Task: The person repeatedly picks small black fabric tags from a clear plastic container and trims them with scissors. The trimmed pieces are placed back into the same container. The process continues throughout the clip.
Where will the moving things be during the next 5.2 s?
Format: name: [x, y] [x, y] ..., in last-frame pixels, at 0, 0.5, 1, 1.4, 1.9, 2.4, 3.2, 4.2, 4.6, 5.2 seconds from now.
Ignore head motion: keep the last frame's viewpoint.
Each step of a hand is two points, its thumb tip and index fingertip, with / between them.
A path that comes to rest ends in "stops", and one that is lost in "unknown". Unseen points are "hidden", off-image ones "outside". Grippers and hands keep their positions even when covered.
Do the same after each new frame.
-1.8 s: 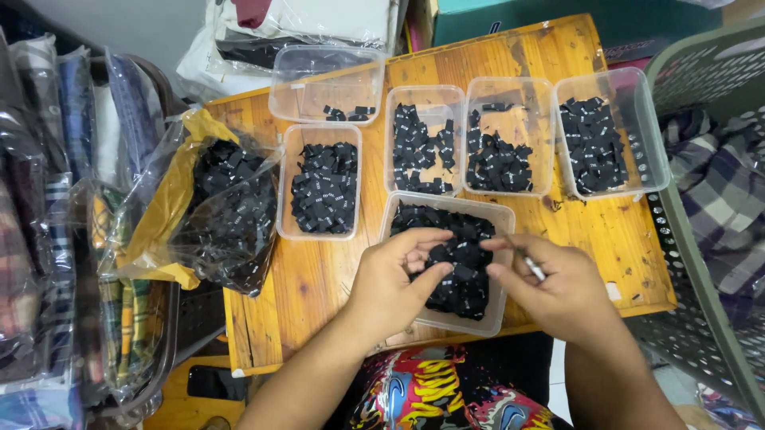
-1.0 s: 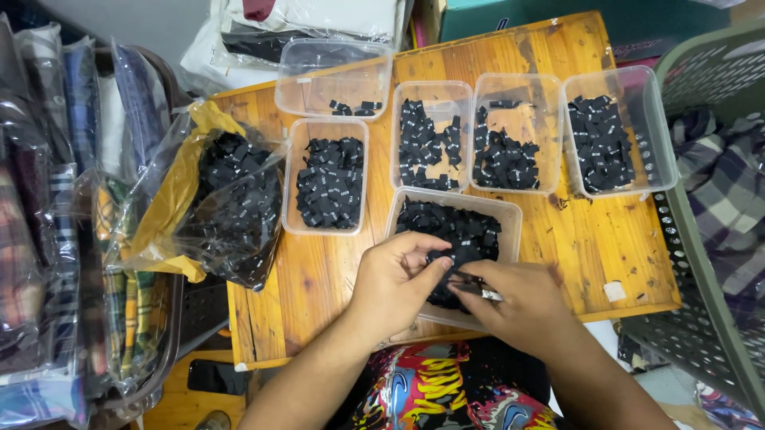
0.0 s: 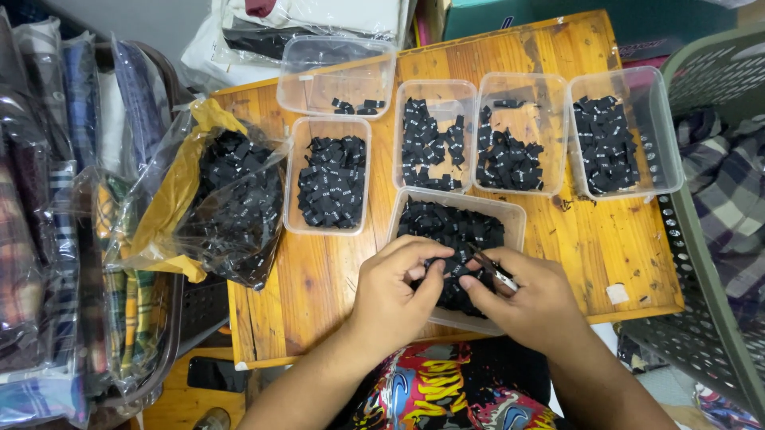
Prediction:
black thread snips with white handle: [498, 276] [507, 276] [520, 275] [486, 291] [483, 294] [482, 292] stops
small black fabric tag: [434, 263] [466, 274] [477, 261] [471, 273] [471, 277] stops
left hand: [437, 264]/[453, 253] [464, 283]/[472, 261] [463, 271]/[471, 257] [470, 277]/[475, 267] [465, 283]/[470, 276] stops
right hand: [465, 278]/[470, 265] [473, 284]/[477, 287] [533, 273]/[491, 263] [497, 306]/[476, 320] [485, 310]/[471, 294] [487, 306]/[471, 293] [487, 302]/[473, 290] [498, 305]/[476, 307] stops

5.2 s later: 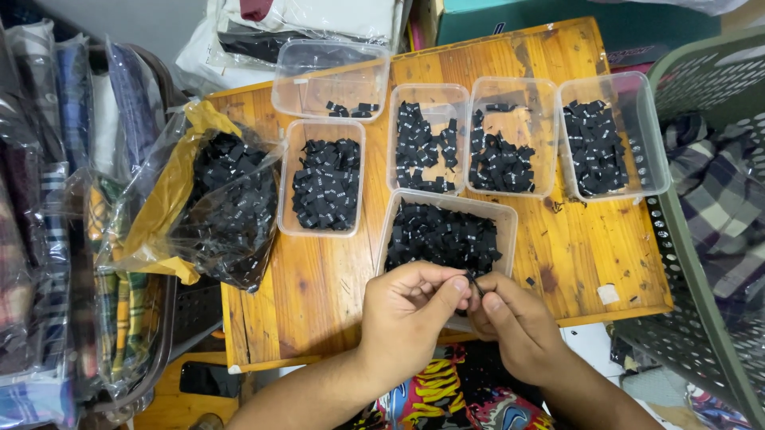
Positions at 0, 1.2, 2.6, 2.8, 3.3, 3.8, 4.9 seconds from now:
black thread snips with white handle: [478, 289] [520, 267] [517, 266] [519, 264] [503, 287] [481, 288] [508, 267]
small black fabric tag: [469, 277] [479, 274] [474, 278] [476, 275] [469, 273] [468, 278] [343, 222]
left hand: [463, 283]/[468, 278] [475, 288]/[470, 276] [472, 292]/[470, 265] [475, 288]/[473, 269] [467, 278]/[465, 273] [463, 281]/[461, 284] [334, 228]/[338, 214]
right hand: [490, 299]/[469, 311] [494, 275]/[491, 281] [490, 276]/[485, 286] [491, 275]/[485, 276] [515, 284]/[473, 282] [493, 298]/[471, 301] [484, 275]/[477, 272]

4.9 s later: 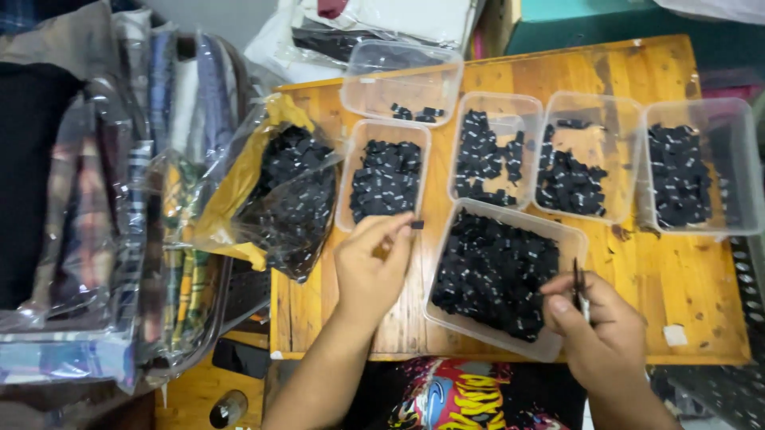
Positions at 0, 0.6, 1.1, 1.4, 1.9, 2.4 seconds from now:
black thread snips with white handle: [581, 294] [608, 273] [621, 269] [611, 268] [603, 267] [599, 283]
left hand: [406, 229]/[412, 215] [408, 223]/[415, 209] [484, 278]/[484, 276] [478, 260]/[484, 252] [490, 261]/[502, 251] [516, 283]/[514, 259]
right hand: [554, 299]/[545, 295] [583, 276]/[563, 279] [597, 269]/[575, 268] [594, 265]/[567, 263] [585, 265]/[559, 263] [575, 286]/[551, 279]

